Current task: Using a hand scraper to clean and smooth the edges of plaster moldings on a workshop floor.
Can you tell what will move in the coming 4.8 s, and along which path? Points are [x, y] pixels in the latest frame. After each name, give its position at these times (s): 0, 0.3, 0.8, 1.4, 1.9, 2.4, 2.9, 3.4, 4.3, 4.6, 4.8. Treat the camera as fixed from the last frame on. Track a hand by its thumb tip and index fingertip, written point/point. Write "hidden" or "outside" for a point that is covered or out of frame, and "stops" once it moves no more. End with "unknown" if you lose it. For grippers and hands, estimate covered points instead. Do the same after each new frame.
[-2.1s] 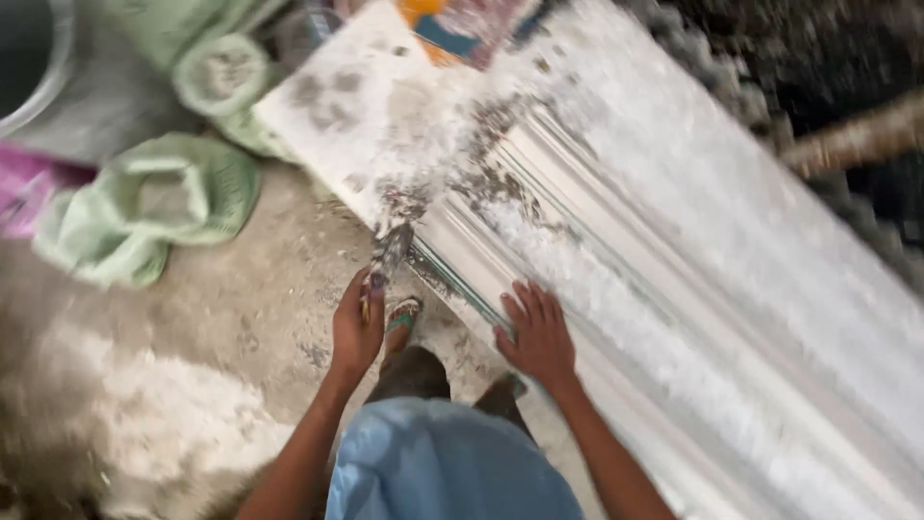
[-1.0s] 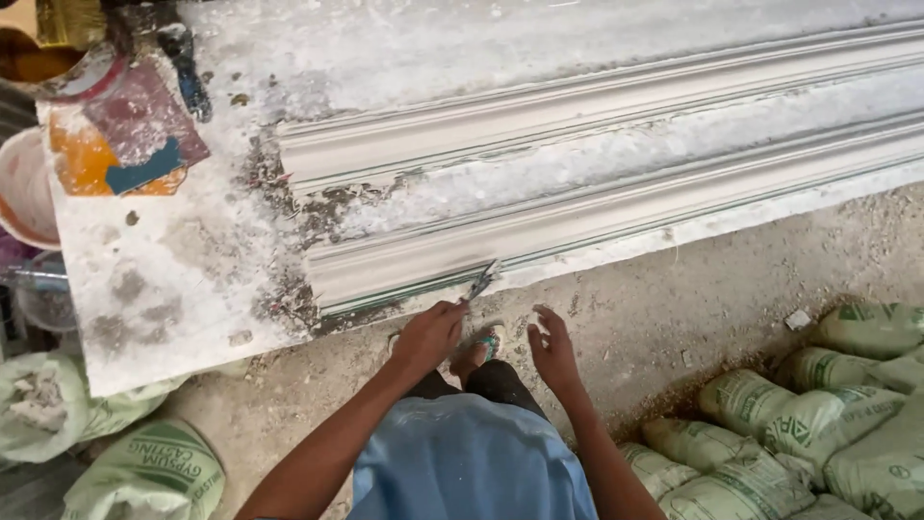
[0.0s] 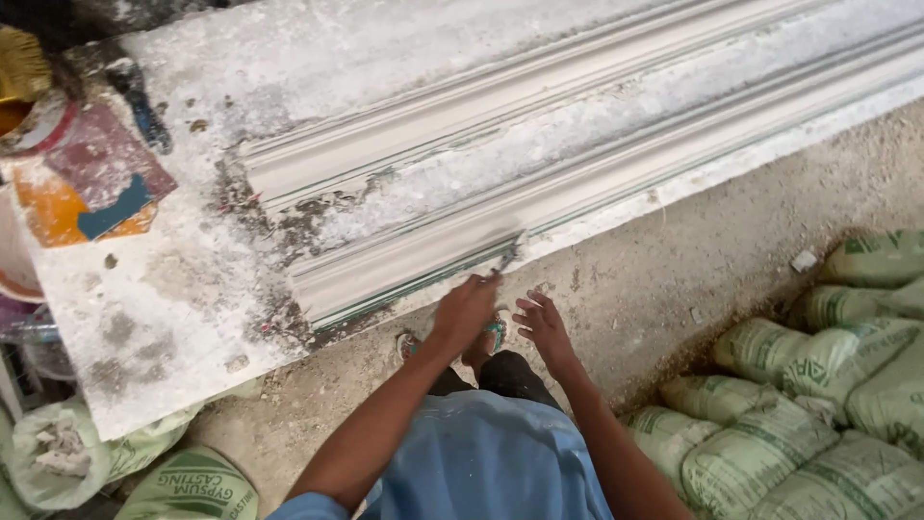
metal hand scraper: [505, 259] [474, 270] [583, 225] [639, 211] [476, 269] [627, 213] [744, 161] [863, 108] outside outside outside
left hand: [492, 295]/[499, 281] [460, 305]/[461, 294] [571, 259]/[575, 249] [633, 242]/[620, 240] [457, 309]/[465, 294] [616, 242]/[613, 230] [736, 183]/[726, 178] [852, 131]/[844, 130] outside outside outside
right hand: [531, 302]/[531, 293] [541, 304]/[541, 297] [585, 292]/[577, 285] [665, 282]/[651, 275] [637, 293]/[626, 285] [631, 301]/[618, 294] [728, 273]/[710, 269] [869, 212]/[841, 213] outside outside outside

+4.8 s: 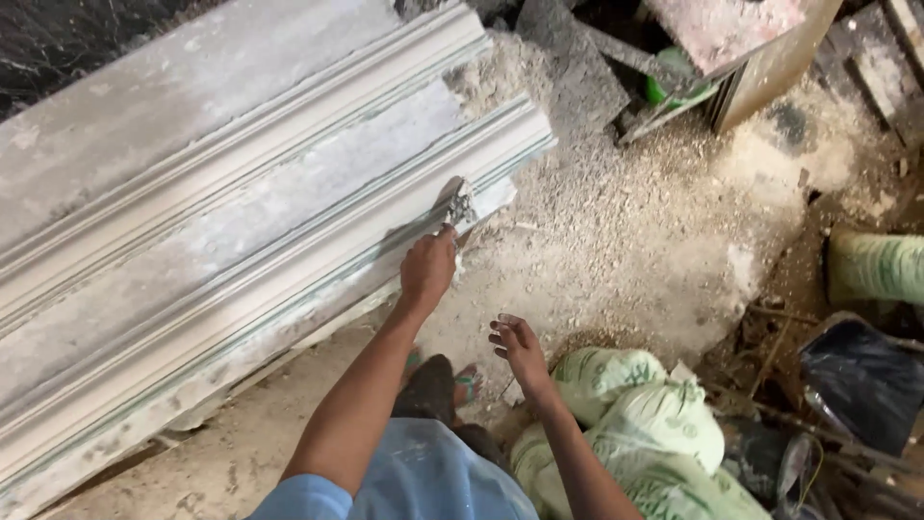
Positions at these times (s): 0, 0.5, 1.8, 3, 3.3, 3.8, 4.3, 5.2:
metal hand scraper: [455, 215] [556, 150] [433, 105] [394, 161] [377, 169] [496, 97] [503, 97] [438, 124]
left hand: [450, 244]/[451, 231] [555, 179]/[553, 173] [408, 142]/[430, 124] [393, 173]/[389, 160] [359, 179]/[369, 166] [488, 99]/[491, 102] [499, 101]/[499, 111] [439, 139]/[435, 135]
right hand: [502, 323]/[499, 318] [577, 255]/[571, 255] [615, 140]/[602, 145] [529, 143]/[530, 113] [480, 164]/[488, 128] [485, 167]/[490, 130] [507, 154]/[500, 129] [463, 105]/[444, 116]

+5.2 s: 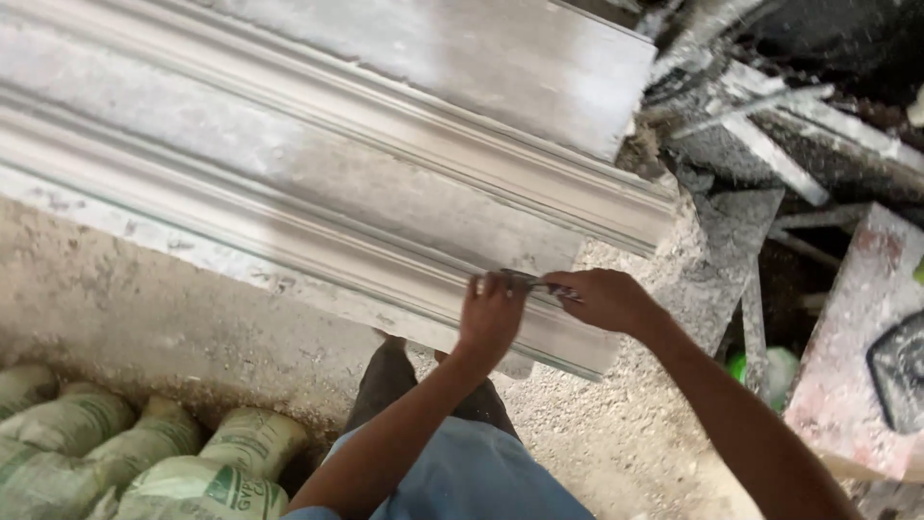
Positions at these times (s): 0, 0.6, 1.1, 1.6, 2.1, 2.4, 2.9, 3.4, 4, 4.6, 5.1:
metal hand scraper: [531, 283] [370, 218] [153, 140] [25, 83] outside outside outside outside outside outside outside
left hand: [519, 292]/[520, 285] [362, 230]/[359, 231] [156, 160]/[162, 158] [37, 107]/[44, 106] outside outside outside outside outside outside outside
right hand: [563, 301]/[544, 281] [371, 229]/[364, 211] [122, 144]/[134, 133] outside/[1, 69] outside outside outside outside outside outside outside

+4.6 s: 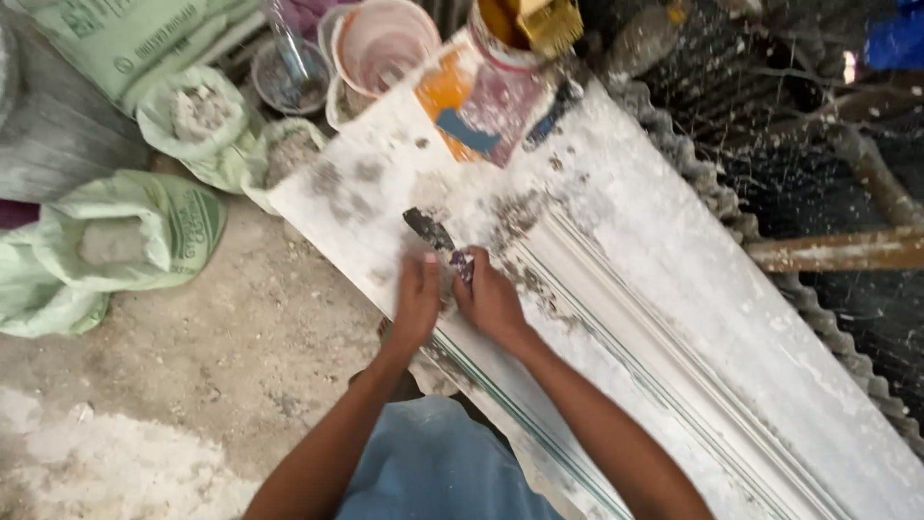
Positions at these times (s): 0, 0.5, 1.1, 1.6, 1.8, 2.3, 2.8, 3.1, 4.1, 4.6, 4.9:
metal hand scraper: [442, 243] [316, 120] [340, 142] [442, 245] [484, 265] [595, 345] [578, 314] [559, 303] [538, 280] [554, 318] [574, 308]
left hand: [435, 249]/[416, 250] [329, 150]/[308, 131] [337, 151]/[323, 124] [438, 258]/[420, 237] [485, 303]/[473, 265] [616, 396]/[587, 354] [605, 357]/[575, 330] [589, 337]/[553, 310] [560, 313]/[531, 286] [530, 332]/[535, 308] [543, 308]/[543, 310]
right hand: [454, 278]/[465, 252] [409, 269]/[417, 244] [482, 285]/[488, 270] [531, 315]/[531, 304] [552, 324]/[545, 324] [628, 352]/[650, 321] [625, 356]/[650, 324] [625, 355]/[649, 323] [624, 354]/[649, 322] [629, 446]/[654, 437] [625, 481]/[663, 493]

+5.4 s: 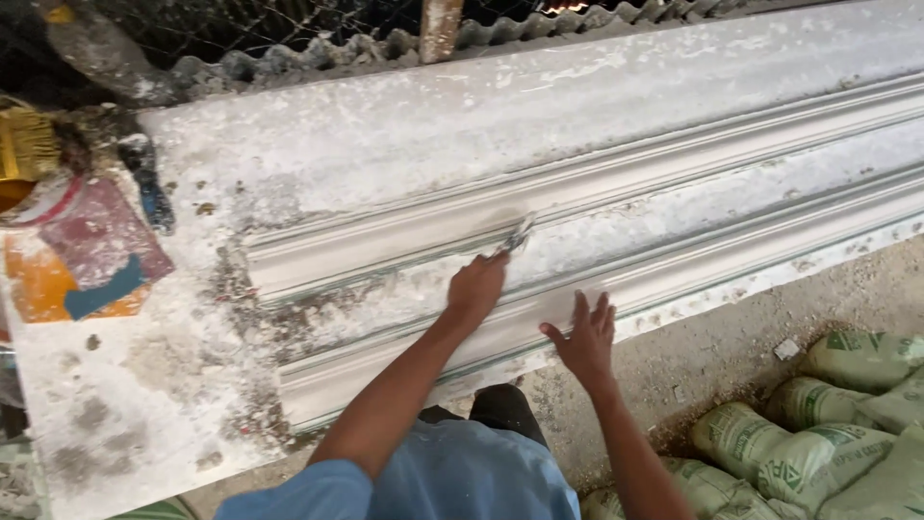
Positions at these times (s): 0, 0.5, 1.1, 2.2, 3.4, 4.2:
metal hand scraper: [513, 240] [491, 245] [646, 205] [794, 157] outside outside
left hand: [509, 249]/[499, 263] [470, 275]/[478, 260] [636, 226]/[629, 227] [788, 183]/[782, 175] outside outside
right hand: [537, 328]/[580, 292] [634, 288]/[673, 257] [733, 291]/[748, 268] outside/[917, 218] outside outside

